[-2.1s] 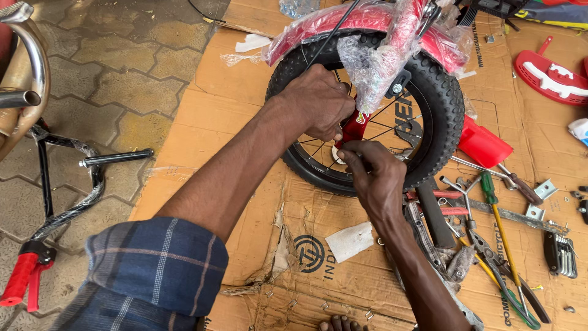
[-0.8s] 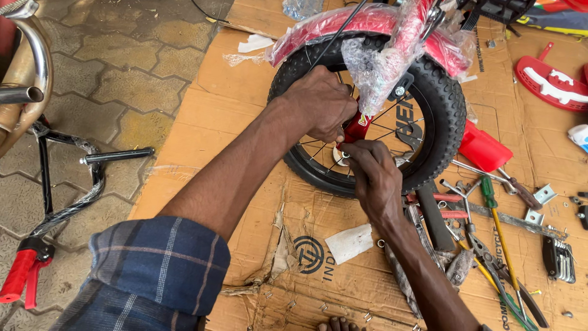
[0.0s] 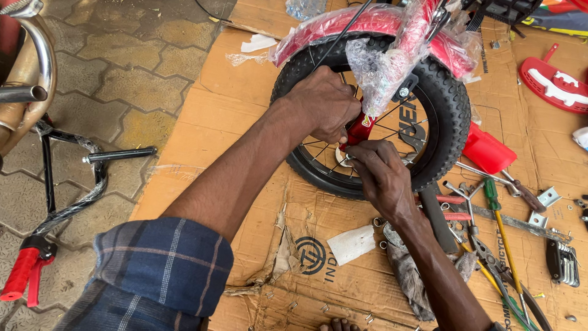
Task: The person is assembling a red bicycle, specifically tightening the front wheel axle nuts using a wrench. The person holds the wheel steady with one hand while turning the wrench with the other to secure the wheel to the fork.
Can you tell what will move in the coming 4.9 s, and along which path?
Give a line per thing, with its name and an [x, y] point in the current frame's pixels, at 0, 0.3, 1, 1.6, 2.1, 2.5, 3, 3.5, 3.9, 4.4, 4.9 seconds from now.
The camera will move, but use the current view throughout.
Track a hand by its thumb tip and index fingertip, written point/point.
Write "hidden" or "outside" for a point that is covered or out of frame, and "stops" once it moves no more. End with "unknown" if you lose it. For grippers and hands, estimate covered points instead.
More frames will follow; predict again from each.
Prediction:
small silver spanner: hidden [362, 169] [360, 168] [363, 171] [371, 169] [368, 164] [374, 169] [372, 168] [373, 168] hidden hidden
right hand: [353, 163]/[349, 148] [349, 167]/[346, 151] [341, 163]/[350, 152] [343, 163]/[351, 153] [352, 170]/[367, 178] [343, 175]/[351, 154] [353, 170]/[366, 181] [356, 166]/[369, 168] [351, 173]/[362, 176] [338, 163]/[348, 150] [353, 167]/[347, 154]

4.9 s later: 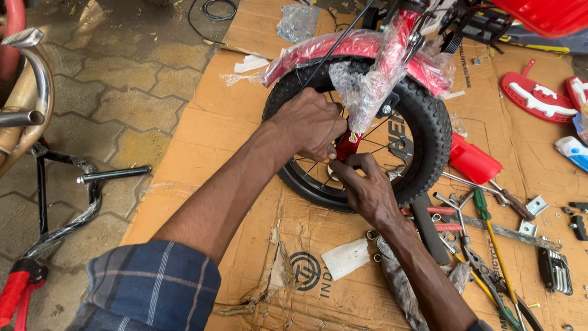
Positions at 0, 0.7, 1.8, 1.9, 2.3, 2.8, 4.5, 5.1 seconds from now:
small red bicycle: [372, 92] [372, 89] [371, 73] [359, 56] [348, 63] [342, 70] hidden [381, 81]
long offset ring wrench: [473, 184] [473, 184] [473, 184] [473, 184] [473, 184] [473, 184] hidden [454, 205]
red-handled pliers: [439, 218] [439, 218] [439, 218] [439, 218] [439, 218] [439, 218] [528, 277] [514, 252]
left hand: [328, 163]/[324, 136] [212, 40]/[205, 14] [329, 58]/[360, 7] [336, 49]/outside [329, 54]/[343, 8] [338, 73]/[340, 11] unknown
right hand: [342, 179]/[335, 167] [333, 170]/[338, 161] [331, 165]/[330, 150] [319, 152]/[320, 142] [322, 165]/[334, 157] [374, 194]/[388, 181] [462, 260]/[457, 249] [415, 188]/[413, 176]

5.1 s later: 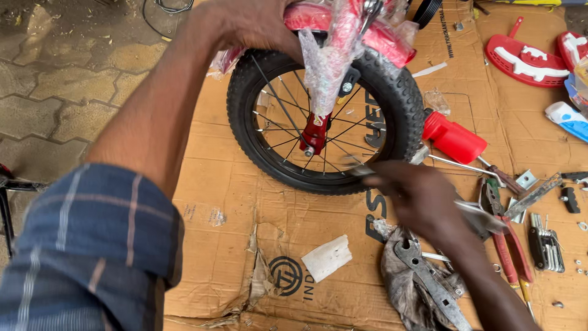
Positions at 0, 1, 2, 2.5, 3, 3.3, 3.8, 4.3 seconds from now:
long offset ring wrench: [427, 195] [281, 184] [310, 191] [234, 151] [295, 81] [292, 72] [394, 163] [328, 201]
left hand: [309, 78]/[315, 18] [300, 51]/[306, 19] [276, 40]/[294, 16] [261, 34]/[287, 32] [267, 36]/[287, 34] [273, 23]/[281, 40] [279, 25]/[288, 26] [282, 25]/[287, 34]
right hand: [382, 183]/[380, 170] [273, 217]/[280, 187] [309, 211]/[316, 204] [256, 170]/[248, 157] [293, 138]/[284, 114] [319, 138]/[302, 129] [327, 160]/[351, 169] [318, 169]/[319, 189]

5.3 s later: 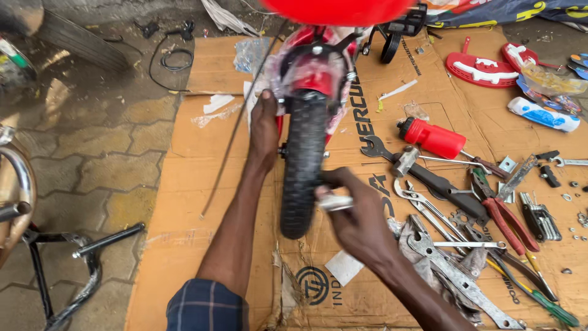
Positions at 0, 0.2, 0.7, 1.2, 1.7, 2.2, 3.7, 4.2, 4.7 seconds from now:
small red bicycle: [312, 92] [307, 83] [308, 83] [310, 79] [291, 86] [294, 85] [290, 85] [291, 86] [294, 82]
long offset ring wrench: [335, 202] [365, 163] [363, 166] [362, 168] [364, 161] [354, 156] [354, 113] [354, 122] [347, 116]
left hand: [266, 89]/[282, 85] [259, 66]/[271, 60] [275, 50]/[263, 55] [342, 108]/[271, 72] [299, 110]/[247, 54] [293, 97]/[278, 13] stops
right hand: [330, 188]/[326, 179] [360, 126]/[345, 132] [345, 33]/[325, 37] [344, 138]/[349, 144] [338, 154]/[338, 156] [326, 154]/[325, 154] [329, 156]/[323, 155] [325, 156]/[325, 156] [320, 155]/[325, 155]

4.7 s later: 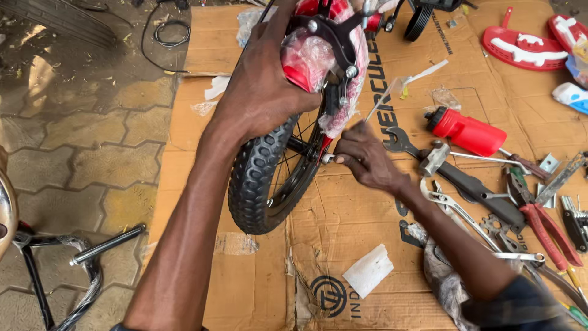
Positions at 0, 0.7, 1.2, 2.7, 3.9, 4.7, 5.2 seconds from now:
small red bicycle: [311, 85] [311, 91] [309, 90] [337, 87] [307, 91] [295, 83] [304, 84]
long offset ring wrench: [369, 117] [342, 218] [327, 214] hidden [324, 215] [332, 228] [375, 102]
left hand: [313, 105]/outside [305, 115]/outside [324, 119]/[268, 22] [310, 18]/[300, 19] [320, 113]/[267, 11] [300, 105]/[274, 2] [331, 103]/outside
right hand: [336, 162]/[342, 162] [359, 171]/[341, 179] [339, 166]/[326, 180] [383, 36]/[360, 33] [334, 159]/[320, 174] [344, 178]/[328, 190] [335, 162]/[338, 157]

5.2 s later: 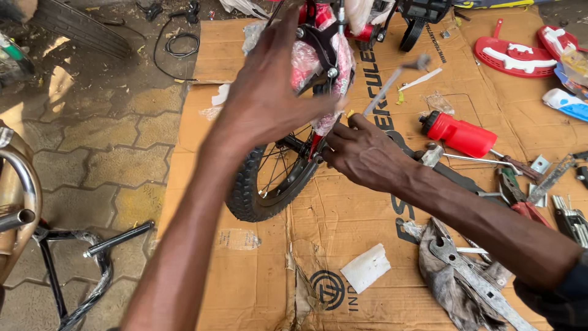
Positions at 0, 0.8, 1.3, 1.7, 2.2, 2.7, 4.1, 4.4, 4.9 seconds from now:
small red bicycle: [308, 85] [315, 78] [323, 77] [321, 75] [320, 77] [321, 52] [356, 86] [347, 80] [346, 81]
long offset ring wrench: [375, 103] [371, 99] [356, 145] [385, 122] [370, 89] [380, 82] [454, 141] [474, 129] [391, 203]
left hand: [333, 102]/[290, 4] [293, 79]/outside [297, 86]/[306, 1] [298, 77]/[302, 4] [295, 78]/[299, 3] [299, 64]/outside [273, 72]/[228, 51] [314, 102]/[306, 79] [323, 73]/[277, 13]
right hand: [337, 159]/[340, 154] [354, 108]/[385, 89] [348, 153]/[355, 142] [363, 157]/[347, 154] [348, 138]/[339, 128] [356, 105]/[376, 88] [400, 184]/[425, 159] [423, 162]/[442, 140] [385, 198]/[384, 195]

